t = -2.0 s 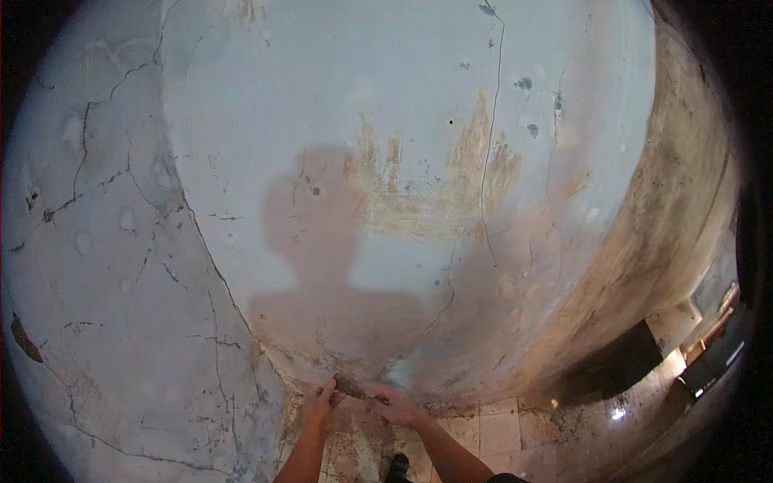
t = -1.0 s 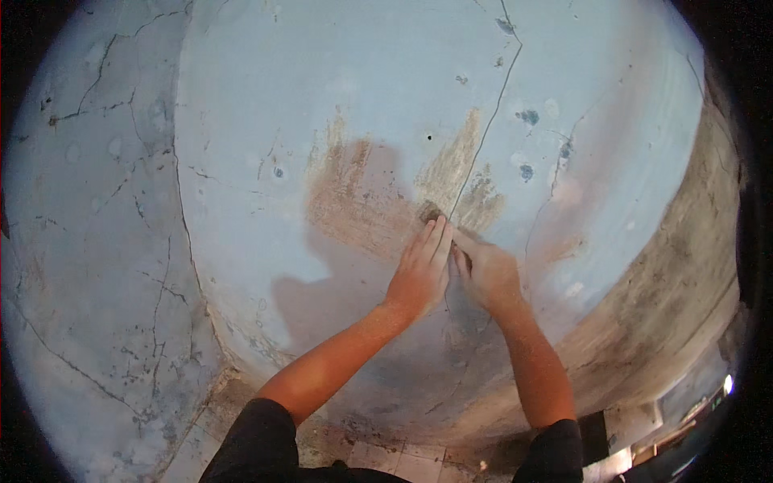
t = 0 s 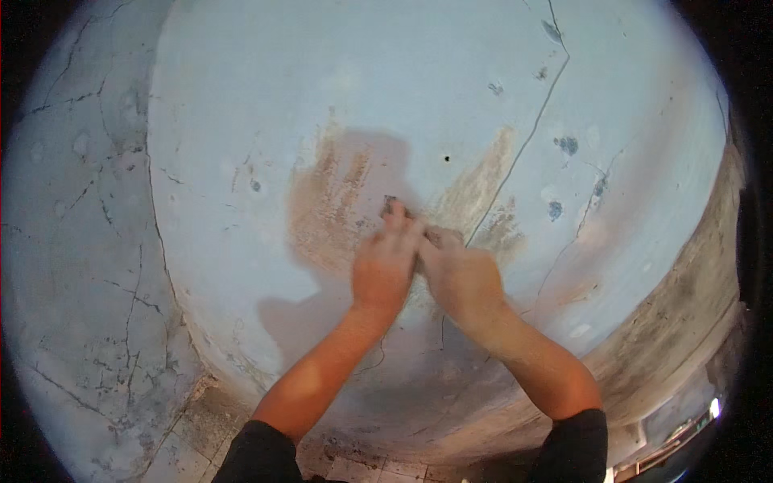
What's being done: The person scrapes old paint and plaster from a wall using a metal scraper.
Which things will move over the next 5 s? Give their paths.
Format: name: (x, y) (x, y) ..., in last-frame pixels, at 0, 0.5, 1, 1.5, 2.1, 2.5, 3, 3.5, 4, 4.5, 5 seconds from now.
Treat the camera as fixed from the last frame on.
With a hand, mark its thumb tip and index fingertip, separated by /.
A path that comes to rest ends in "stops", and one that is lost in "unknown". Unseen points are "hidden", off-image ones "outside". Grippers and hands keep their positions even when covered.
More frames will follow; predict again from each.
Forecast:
metal scraper with wooden handle: (422, 229) (445, 221) (361, 172) (456, 198) (391, 171) (467, 196) (342, 156) (459, 215) (429, 193) (334, 137) (222, 107)
left hand: (407, 248)/(418, 218) (436, 243)/(444, 219) (361, 191)/(368, 167) (443, 225)/(459, 193) (379, 190)/(388, 163) (452, 218)/(470, 187) (333, 169)/(341, 145) (444, 236)/(461, 212) (418, 213)/(429, 189) (328, 160)/(332, 132) (225, 131)/(228, 119)
right hand: (423, 258)/(420, 238) (452, 254)/(449, 237) (384, 202)/(388, 203) (462, 239)/(468, 226) (409, 197)/(398, 184) (475, 239)/(476, 219) (351, 183)/(349, 179) (465, 256)/(470, 239) (447, 231)/(442, 215) (344, 166)/(343, 158) (218, 121)/(227, 123)

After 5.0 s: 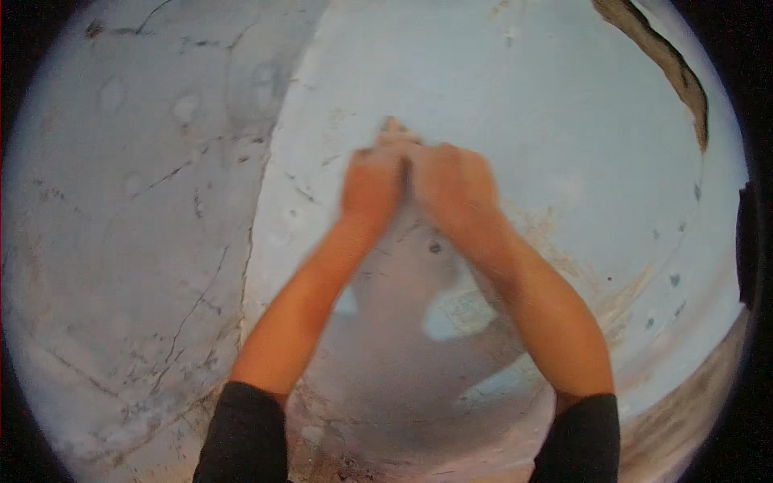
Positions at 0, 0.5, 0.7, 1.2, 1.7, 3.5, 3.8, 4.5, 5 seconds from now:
metal scraper with wooden handle: (407, 140) (476, 216) (563, 285) (573, 295) (555, 306) (501, 388) (489, 376) (487, 376) (483, 366)
left hand: (395, 165)/(400, 153) (457, 234)/(473, 210) (542, 302)/(558, 283) (556, 317)/(574, 300) (538, 327)/(562, 310) (510, 402)/(494, 383) (505, 397)/(485, 371) (499, 387)/(477, 360) (495, 379)/(475, 353)
right hand: (417, 163)/(416, 164) (481, 242)/(477, 238) (564, 316)/(563, 304) (574, 336)/(572, 319) (548, 344)/(548, 317) (508, 396)/(499, 380) (502, 385)/(492, 373) (495, 384)/(485, 369) (489, 378)/(477, 367)

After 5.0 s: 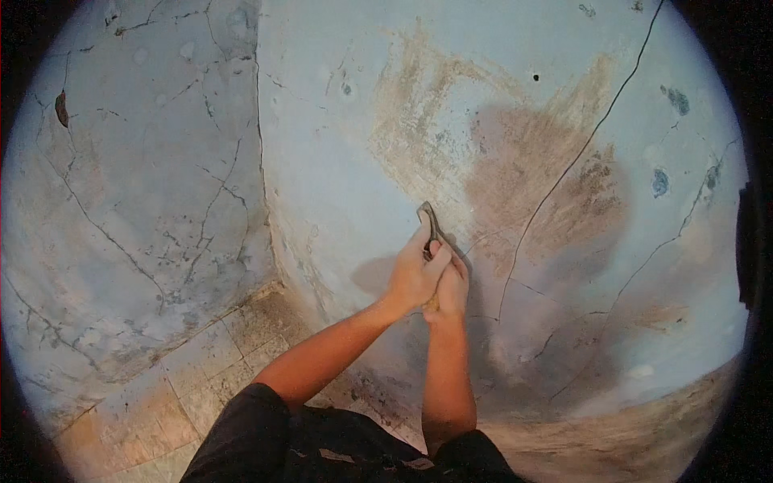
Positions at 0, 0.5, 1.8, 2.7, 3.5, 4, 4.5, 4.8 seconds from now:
metal scraper with wooden handle: (432, 235) (427, 236) (397, 207) (388, 203) (305, 135) (352, 176) (397, 196) (370, 173)
left hand: (444, 253)/(426, 219) (432, 247)/(417, 214) (411, 219)/(397, 194) (398, 209)/(380, 179) (308, 136)/(299, 123) (358, 177)/(347, 156) (400, 198)/(390, 178) (373, 173)/(367, 155)
right hand: (435, 249)/(428, 238) (428, 248)/(425, 236) (404, 221)/(401, 213) (392, 207)/(393, 202) (307, 138)/(306, 136) (359, 178)/(358, 177) (403, 211)/(394, 197) (374, 185)/(365, 175)

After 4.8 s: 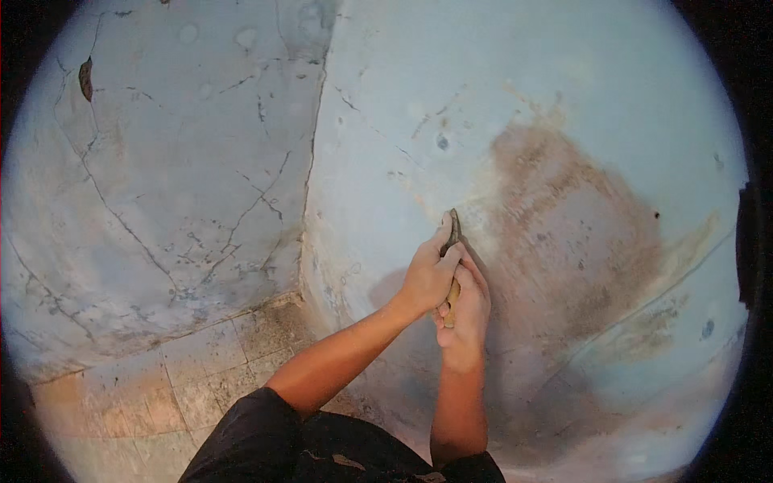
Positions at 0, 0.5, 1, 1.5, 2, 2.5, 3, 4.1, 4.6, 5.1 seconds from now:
metal scraper with wooden handle: (453, 243) (389, 171) (372, 166) (490, 330) (483, 323) (439, 266) (360, 169) (463, 289) (398, 206) (362, 161)
left hand: (458, 245)/(449, 217) (391, 173)/(393, 158) (376, 169)/(373, 154) (493, 338)/(482, 298) (484, 333)/(478, 306) (440, 276)/(437, 251) (358, 175)/(360, 164) (464, 298)/(461, 269) (398, 214)/(397, 193) (363, 167)/(364, 155)
right hand: (458, 262)/(447, 244) (387, 182)/(379, 177) (374, 178)/(372, 173) (495, 349)/(488, 336) (489, 346)/(481, 335) (445, 288)/(440, 277) (359, 181)/(360, 178) (469, 308)/(463, 298) (400, 222)/(397, 216) (363, 173)/(360, 169)

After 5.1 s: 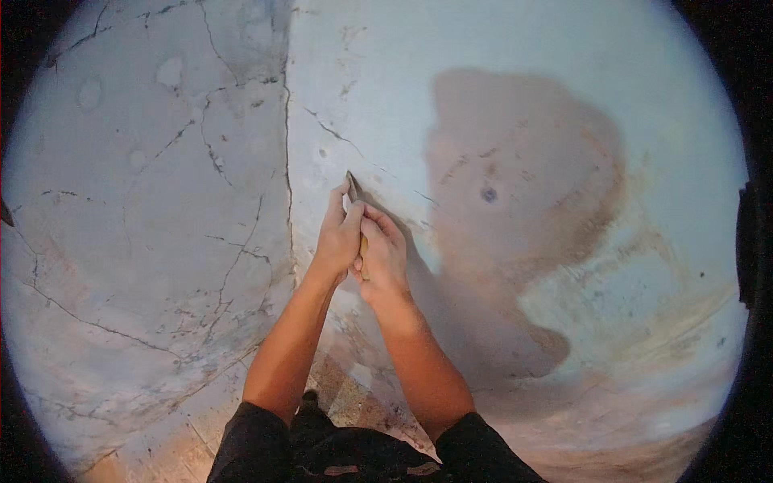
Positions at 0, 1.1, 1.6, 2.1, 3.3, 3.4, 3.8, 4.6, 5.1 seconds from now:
metal scraper with wooden handle: (355, 199) (486, 296) (378, 209) (425, 247) (522, 356) (511, 347) (441, 289) (414, 265) (537, 369)
left hand: (358, 207)/(352, 187) (488, 304)/(476, 271) (381, 216)/(373, 189) (423, 254)/(411, 222) (523, 362)/(511, 333) (511, 353)/(497, 323) (445, 295)/(435, 266) (423, 273)/(416, 253) (542, 376)/(533, 351)
right hand: (363, 219)/(356, 211) (495, 317)/(484, 306) (388, 228)/(380, 223) (435, 271)/(429, 261) (535, 375)/(526, 368) (522, 368)/(513, 360) (452, 311)/(444, 301) (431, 286)/(423, 279) (546, 385)/(536, 374)

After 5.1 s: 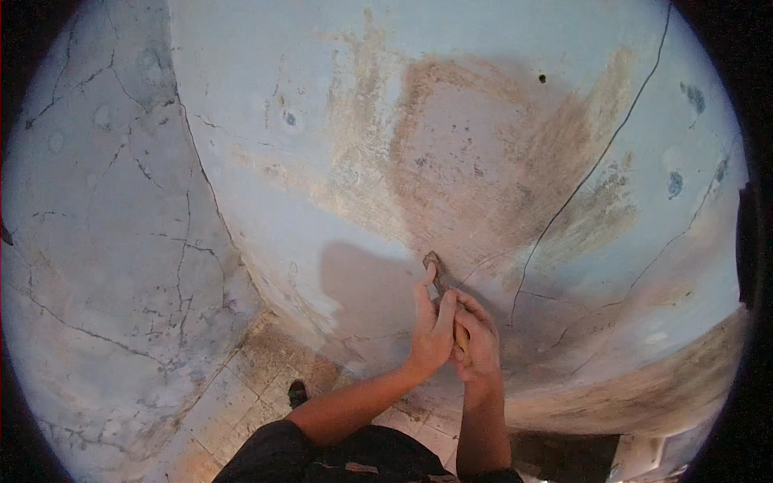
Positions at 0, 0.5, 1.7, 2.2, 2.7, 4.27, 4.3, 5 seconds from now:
metal scraper with wooden handle: (441, 287) (366, 237) (353, 238) (460, 303) (413, 275) (418, 281) (429, 287) (352, 234)
left hand: (445, 294)/(432, 269) (368, 244)/(360, 225) (357, 245)/(349, 227) (464, 312)/(450, 286) (418, 287)/(406, 262) (423, 284)/(403, 253) (436, 291)/(414, 258) (360, 242)/(347, 217)
right hand: (456, 304)/(444, 294) (378, 257)/(367, 248) (365, 254)/(358, 250) (476, 324)/(467, 311) (423, 295)/(413, 286) (428, 290)/(418, 281) (441, 296)/(430, 287) (367, 253)/(359, 243)

